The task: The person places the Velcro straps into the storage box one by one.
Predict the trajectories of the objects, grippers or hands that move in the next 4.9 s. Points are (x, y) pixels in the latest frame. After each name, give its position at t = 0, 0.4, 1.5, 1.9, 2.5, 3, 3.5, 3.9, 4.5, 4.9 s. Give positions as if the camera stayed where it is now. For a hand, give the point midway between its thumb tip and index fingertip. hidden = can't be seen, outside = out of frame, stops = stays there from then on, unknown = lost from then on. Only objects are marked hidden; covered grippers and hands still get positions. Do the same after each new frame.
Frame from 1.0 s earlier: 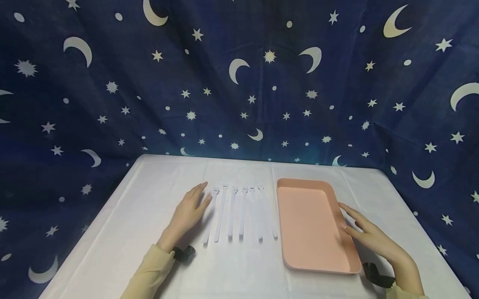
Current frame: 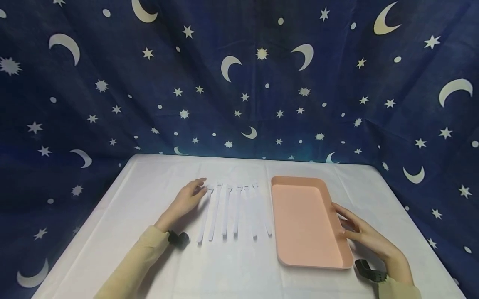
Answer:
white Velcro strap: (205, 216) (205, 216) (205, 215) (205, 215) (204, 214) (204, 214) (204, 214) (204, 214) (207, 211) (213, 209)
left hand: (206, 184) (208, 183) (210, 186) (210, 186) (209, 185) (208, 185) (208, 184) (209, 185) (211, 179) (215, 174)

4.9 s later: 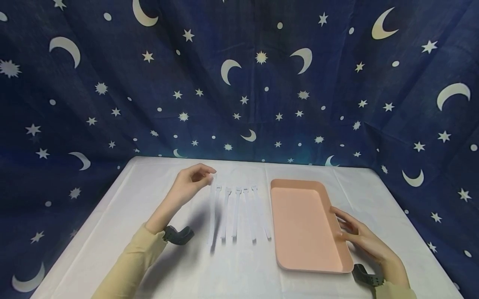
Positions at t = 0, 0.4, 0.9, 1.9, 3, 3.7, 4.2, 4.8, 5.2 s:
white Velcro strap: (213, 212) (221, 208) (231, 207) (239, 205) (273, 206) (287, 213) (286, 217) (284, 220) (282, 221)
left hand: (215, 176) (224, 173) (233, 172) (243, 171) (279, 169) (290, 177) (288, 182) (286, 188) (283, 190)

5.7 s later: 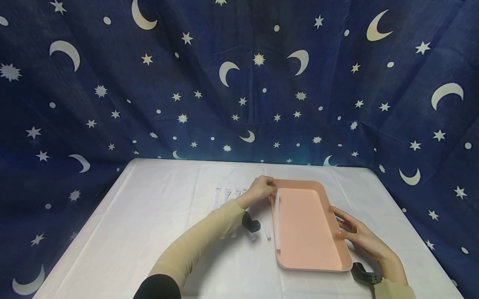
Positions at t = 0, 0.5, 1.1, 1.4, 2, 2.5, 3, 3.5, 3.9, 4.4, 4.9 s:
left hand: (279, 191) (277, 190) (276, 187) (275, 186) (269, 185) (260, 188) (247, 190) (231, 186) (220, 181) stops

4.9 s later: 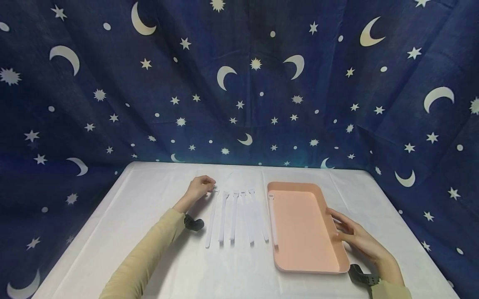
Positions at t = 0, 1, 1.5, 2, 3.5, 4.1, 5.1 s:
white Velcro strap: (212, 219) (212, 219) (212, 221) (212, 220) (211, 218) (212, 213) (249, 207)
left hand: (214, 185) (215, 187) (216, 189) (216, 191) (212, 184) (215, 180) (255, 171)

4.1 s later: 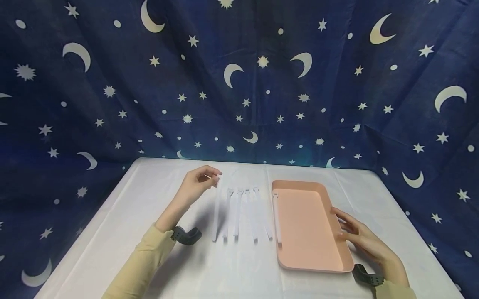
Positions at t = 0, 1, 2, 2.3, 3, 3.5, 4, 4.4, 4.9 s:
white Velcro strap: (217, 209) (254, 204) (289, 208) (294, 211) (291, 221) (289, 223) stops
left hand: (220, 177) (261, 169) (294, 173) (298, 177) (294, 189) (290, 192) (288, 191) (288, 192) (285, 189)

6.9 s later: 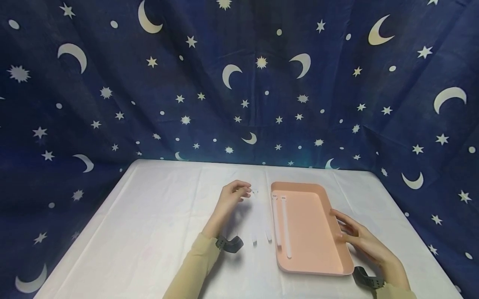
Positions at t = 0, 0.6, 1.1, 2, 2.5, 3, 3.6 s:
left hand: (250, 188) (231, 187) (224, 190) (227, 192) (227, 192) (227, 191) (228, 187)

